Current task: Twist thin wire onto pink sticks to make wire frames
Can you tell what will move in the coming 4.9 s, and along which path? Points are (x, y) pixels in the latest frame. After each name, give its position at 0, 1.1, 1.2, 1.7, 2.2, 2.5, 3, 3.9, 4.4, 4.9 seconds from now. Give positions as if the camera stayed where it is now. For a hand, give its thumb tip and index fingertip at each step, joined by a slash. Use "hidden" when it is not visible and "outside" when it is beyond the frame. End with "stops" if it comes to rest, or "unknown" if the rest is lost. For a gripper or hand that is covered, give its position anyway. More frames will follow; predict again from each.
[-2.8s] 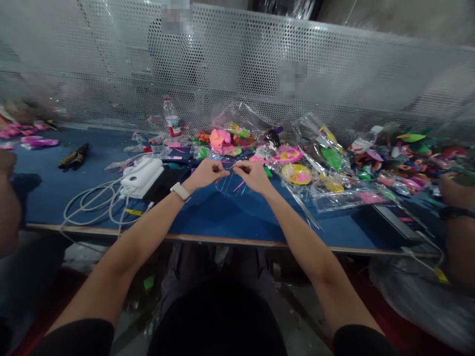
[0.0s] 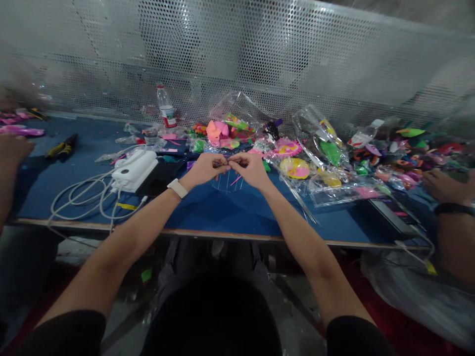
fish-shaped wire frame: (228, 181) (230, 183) (229, 184) (232, 182) (230, 182) (231, 182) (229, 179) (226, 192) stops
left hand: (232, 168)/(225, 172) (232, 169)/(227, 172) (232, 170)/(227, 173) (232, 169)/(226, 173) (228, 169)/(226, 173) (227, 166)/(226, 173) (226, 164)/(225, 169) (221, 180)/(219, 182) (222, 174)/(217, 177) (216, 168)/(214, 170)
right hand: (228, 163)/(227, 163) (227, 163)/(229, 163) (227, 163)/(229, 163) (232, 156)/(234, 158) (235, 160)/(234, 159) (233, 159)/(233, 160) (231, 161)/(231, 159) (235, 165)/(235, 167) (291, 189)/(293, 183) (312, 182)/(310, 185)

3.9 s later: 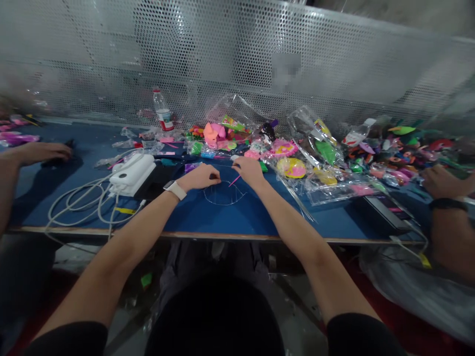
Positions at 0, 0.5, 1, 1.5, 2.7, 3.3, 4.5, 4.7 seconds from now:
dark blue wire cutters: (187, 159) (187, 159) (187, 159) (187, 159) (186, 147) (207, 139) (204, 121) (201, 135)
thin straight wire: hidden hidden (294, 173) (233, 150) (231, 150) (234, 151) (231, 141) (230, 147)
left hand: (219, 181)/(217, 184) (219, 176)/(215, 179) (214, 169)/(212, 172) (195, 164)/(188, 156) (189, 155)/(182, 144) (210, 150)/(202, 134) (205, 140)/(202, 127) (203, 149)/(201, 130)
right hand: (232, 167)/(232, 168) (288, 189)/(290, 183) (308, 181)/(307, 184) (243, 147)/(241, 150) (243, 150)/(239, 151) (231, 157)/(241, 147) (241, 145)/(234, 146) (243, 145)/(233, 143)

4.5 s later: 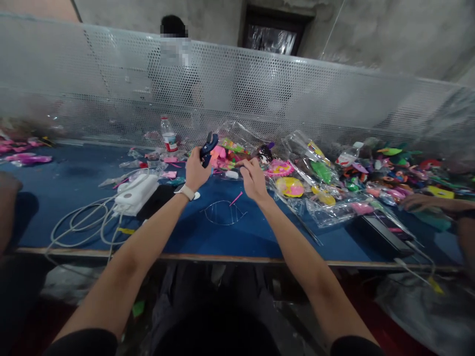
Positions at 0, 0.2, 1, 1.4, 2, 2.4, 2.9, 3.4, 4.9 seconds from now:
dark blue wire cutters: (209, 148) (206, 161) (225, 175) (228, 173) (227, 172) (227, 173) (227, 173) (230, 170) (210, 162)
left hand: (209, 162)/(206, 151) (207, 171)/(205, 154) (224, 185)/(221, 172) (227, 183)/(221, 176) (224, 180)/(219, 177) (224, 181)/(219, 174) (226, 179)/(221, 181) (226, 173)/(222, 188) (214, 169)/(202, 159)
right hand: (242, 168)/(236, 168) (244, 168)/(234, 166) (235, 178)/(231, 179) (236, 177)/(229, 176) (236, 174)/(230, 175) (235, 175)/(230, 176) (242, 173)/(238, 168) (238, 172)/(238, 158) (258, 161)/(249, 162)

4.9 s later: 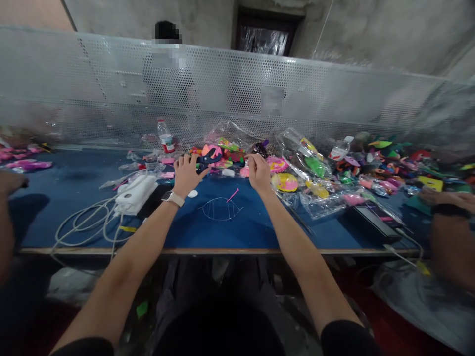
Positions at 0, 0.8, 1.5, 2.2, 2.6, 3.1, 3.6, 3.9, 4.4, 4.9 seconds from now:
dark blue wire cutters: (206, 160) (182, 177) stops
left hand: (210, 167)/(199, 158) (209, 166)/(211, 168) (222, 176)/(215, 184) (218, 183)/(220, 184) (223, 180)/(221, 184) (220, 180)/(220, 183) stops
right hand: (251, 158)/(243, 159) (229, 165)/(227, 173) (231, 178)/(231, 183) (234, 181)/(230, 181) (226, 179)/(224, 182) (233, 179)/(229, 180) (238, 180)/(229, 179) (232, 180)/(229, 182) stops

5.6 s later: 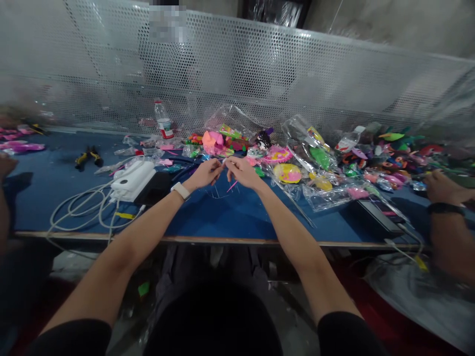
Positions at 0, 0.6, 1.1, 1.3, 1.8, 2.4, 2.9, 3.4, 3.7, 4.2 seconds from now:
fish-shaped wire frame: (223, 184) (221, 185) (220, 182) (219, 181) (220, 177) (214, 163) (216, 162) (227, 159) (228, 159) (231, 161)
left hand: (224, 168)/(220, 171) (220, 172)/(223, 168) (220, 166)/(220, 160) (220, 164)/(219, 159) (222, 162)/(220, 161) (202, 145)/(200, 146) (205, 146)/(201, 148) (216, 151)/(210, 155) (217, 153)/(213, 158) (221, 157)/(219, 161)
right hand: (224, 161)/(220, 168) (219, 176)/(222, 172) (218, 177)/(222, 175) (219, 177)/(221, 174) (221, 175)/(222, 174) (228, 160)/(232, 155) (228, 154)/(229, 156) (243, 146)/(238, 147) stops

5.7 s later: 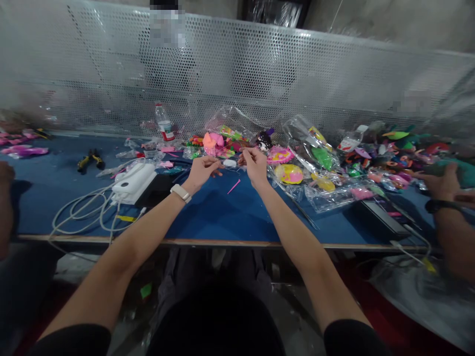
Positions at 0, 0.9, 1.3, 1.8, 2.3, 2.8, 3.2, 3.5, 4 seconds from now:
fish-shaped wire frame: (232, 164) (226, 171) (225, 179) (223, 179) (222, 179) (221, 178) (223, 176) stops
left hand: (223, 161)/(220, 165) (216, 152)/(210, 144) (223, 165)/(232, 162) (221, 166)/(231, 163) (221, 166)/(229, 163) (219, 165)/(227, 160) (218, 163)/(226, 157) (221, 161)/(226, 157) (224, 161)/(226, 163)
right hand: (244, 146)/(240, 151) (234, 154)/(235, 161) (227, 163)/(228, 170) (226, 163)/(228, 170) (228, 164)/(225, 168) (228, 167)/(225, 168) (226, 165)/(226, 149) (226, 165)/(227, 153) (227, 165)/(227, 158)

